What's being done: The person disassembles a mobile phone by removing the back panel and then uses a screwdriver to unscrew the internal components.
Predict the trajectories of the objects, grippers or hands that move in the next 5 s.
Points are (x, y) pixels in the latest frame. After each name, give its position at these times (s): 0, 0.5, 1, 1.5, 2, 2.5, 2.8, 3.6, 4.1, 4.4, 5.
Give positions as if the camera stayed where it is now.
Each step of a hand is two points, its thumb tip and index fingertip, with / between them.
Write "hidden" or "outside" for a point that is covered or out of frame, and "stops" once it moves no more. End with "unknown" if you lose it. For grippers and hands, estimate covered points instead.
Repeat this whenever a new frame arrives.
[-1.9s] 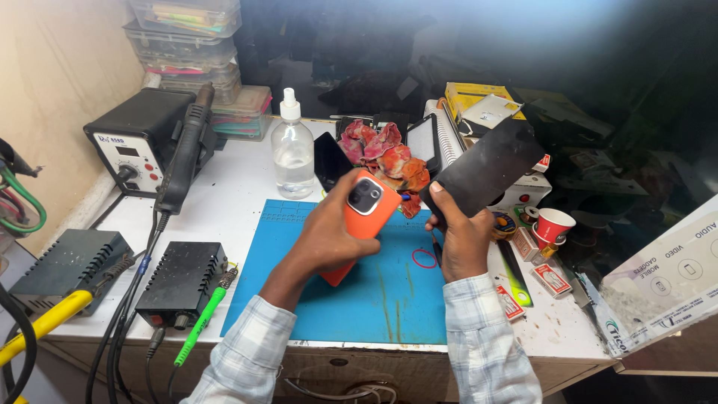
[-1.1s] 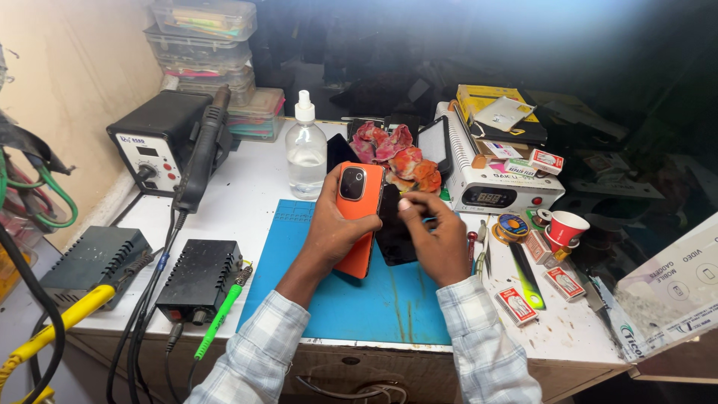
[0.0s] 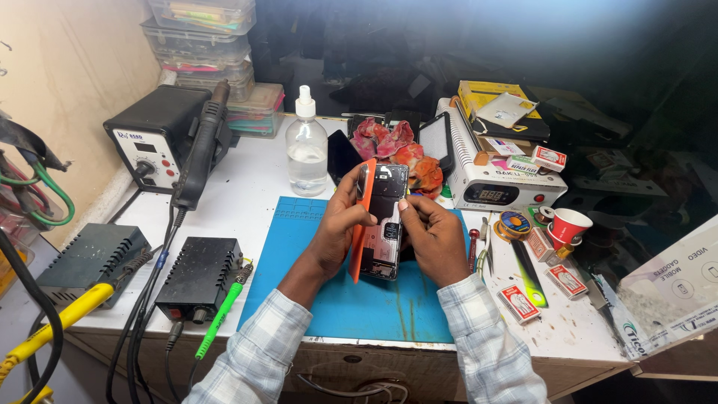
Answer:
orange phone back panel: (362, 220) (349, 213) (345, 208) (353, 209) (355, 215) (359, 216) (360, 216) (357, 220) (326, 214) (318, 252) (330, 255)
black phone body: (384, 221) (385, 220) (394, 216) (401, 214) (404, 215) (409, 215) (412, 216) (417, 221) (432, 210) stops
left hand: (367, 220)/(372, 165) (342, 198)/(372, 186) (323, 190)/(356, 185) (336, 189)/(356, 190) (355, 184)/(366, 194) (358, 184)/(369, 192) (359, 184)/(372, 193) (359, 185)/(376, 192) (312, 182)/(326, 175) (305, 233)/(275, 230) (285, 241)/(293, 253)
right hand: (403, 206)/(392, 204) (409, 203)/(398, 199) (420, 197)/(406, 198) (427, 196)/(409, 195) (429, 195)/(410, 200) (425, 192)/(405, 190) (428, 190)/(406, 183) (426, 192)/(404, 190) (451, 190)/(432, 188) (458, 190)/(438, 190) (450, 192)/(431, 196)

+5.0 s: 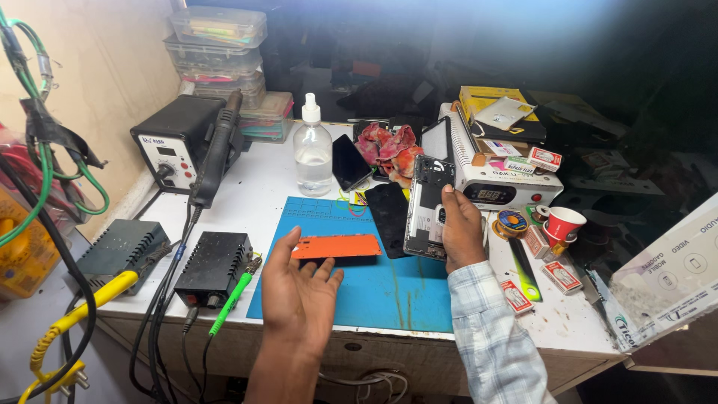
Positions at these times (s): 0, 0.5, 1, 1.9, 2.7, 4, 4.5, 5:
black phone body: (429, 208) (398, 242) (393, 291) (391, 292) (391, 292) (391, 281) stops
black phone display panel: (389, 219) (389, 219) (389, 219) (389, 219) (389, 219) (428, 72) hidden hidden
red precision screwdriver: (468, 231) (468, 231) (468, 231) (468, 231) (449, 256) (474, 98) (446, 222) (436, 234)
left hand: (293, 231)/(300, 245) (314, 235)/(320, 248) (374, 318)/(346, 244) outside/(489, 394) (392, 325)/(379, 262) (389, 307)/(372, 250) stops
right hand: (447, 190)/(430, 193) (390, 218)/(380, 216) (378, 265)/(376, 259) (462, 198)/(478, 209) (451, 242)/(473, 243) (461, 105)/(470, 124) (434, 246)/(461, 245) (428, 253)/(433, 240)

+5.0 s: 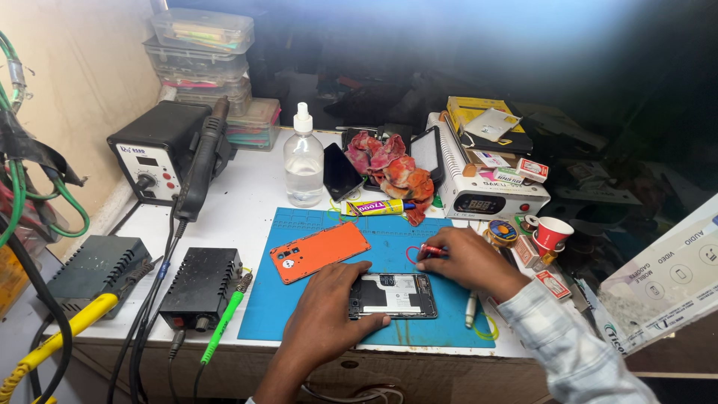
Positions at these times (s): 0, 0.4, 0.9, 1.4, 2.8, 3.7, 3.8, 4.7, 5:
orange phone back panel: (320, 251) (320, 251) (326, 252) (339, 252) (361, 245) stops
red precision screwdriver: (433, 250) (460, 235) (434, 303) (469, 309) (462, 308) (444, 248) (438, 242) (461, 260) (457, 251)
red rubber band: (414, 255) (452, 240) stops
left hand: (387, 325)/(365, 263) (388, 324)/(364, 265) (341, 268)/(320, 242) (337, 263)/(333, 233) (332, 262)/(346, 233) (324, 255)/(314, 247) (331, 255)/(320, 247) (366, 328)/(352, 270) (353, 326)/(351, 267)
right hand: (422, 267)/(426, 254) (457, 242)/(457, 235) (414, 288)/(416, 276) (432, 283)/(437, 278) (429, 286)/(433, 281) (424, 235)/(418, 237) (432, 219)/(413, 219) (450, 247)/(468, 231) (451, 243)/(476, 224)

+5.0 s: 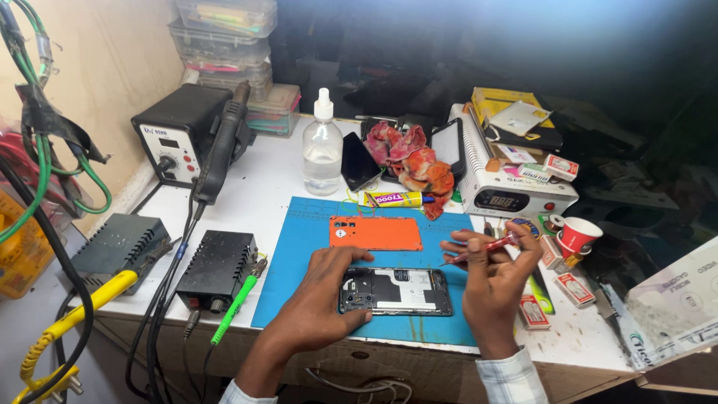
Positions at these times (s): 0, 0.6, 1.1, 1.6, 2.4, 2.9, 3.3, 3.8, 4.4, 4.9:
black phone body: (395, 292) (393, 290) (397, 292) (400, 294) (398, 293) (399, 293) (399, 292) (409, 291) stops
red precision screwdriver: (482, 250) (485, 253) (490, 256) (489, 256) (487, 253) (490, 254) (506, 250) (418, 235) (408, 244) (400, 248)
left hand: (365, 321)/(365, 262) (370, 326)/(349, 260) (373, 330)/(350, 255) (358, 281)/(351, 272) (371, 227)/(362, 230) (357, 303)/(338, 249) (361, 320)/(350, 251) (378, 317)/(366, 254) stops
right hand: (470, 242)/(498, 223) (481, 242)/(506, 227) (488, 243)/(514, 228) (485, 243)/(510, 229) (482, 242)/(506, 228) (485, 244)/(517, 226) (506, 231)/(535, 229) (404, 240)/(430, 206) (393, 254)/(417, 223) (383, 266)/(406, 222)

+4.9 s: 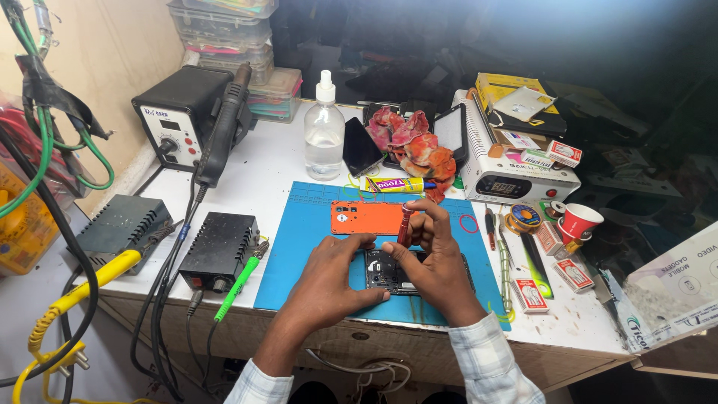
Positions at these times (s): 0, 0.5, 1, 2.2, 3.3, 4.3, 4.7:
left hand: (384, 297)/(370, 238) (384, 298)/(371, 243) (383, 300)/(374, 254) (383, 299)/(376, 264) (384, 299)/(377, 263) (382, 265)/(383, 260) (395, 273)/(388, 269)
right hand: (387, 248)/(411, 203) (397, 244)/(408, 204) (403, 240)/(414, 203) (402, 241)/(412, 204) (402, 242)/(413, 205) (411, 236)/(419, 203) (404, 241)/(418, 207)

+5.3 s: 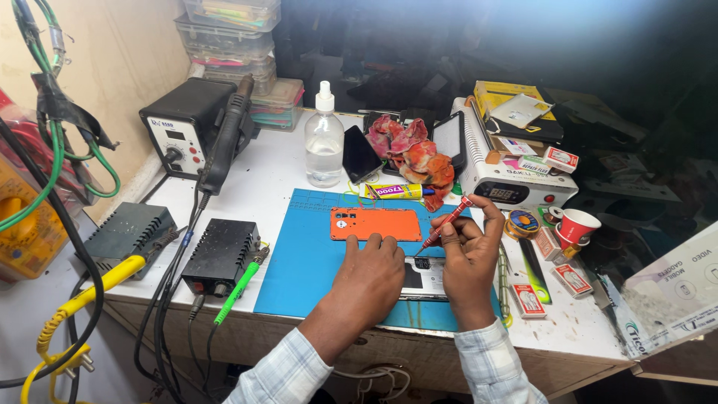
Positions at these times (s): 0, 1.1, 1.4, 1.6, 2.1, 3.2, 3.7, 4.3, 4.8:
red precision screwdriver: (445, 224) (443, 223) (418, 215) (411, 221) (428, 222) (396, 226) (390, 219) (383, 218) (384, 221)
left hand: (389, 272)/(388, 268) (369, 244)/(367, 238) (389, 317)/(369, 244) (388, 311)/(370, 243) (391, 309)/(376, 243) (388, 303)/(367, 231) (388, 302)/(366, 229) (378, 259)/(369, 251) (378, 256)/(373, 252)
right hand: (444, 223)/(468, 197) (441, 221)/(470, 198) (414, 219)/(438, 191) (406, 224)/(426, 195) (424, 223)/(456, 200) (390, 231)/(410, 206) (381, 229)/(399, 198) (384, 225)/(388, 193) (377, 230)/(388, 196)

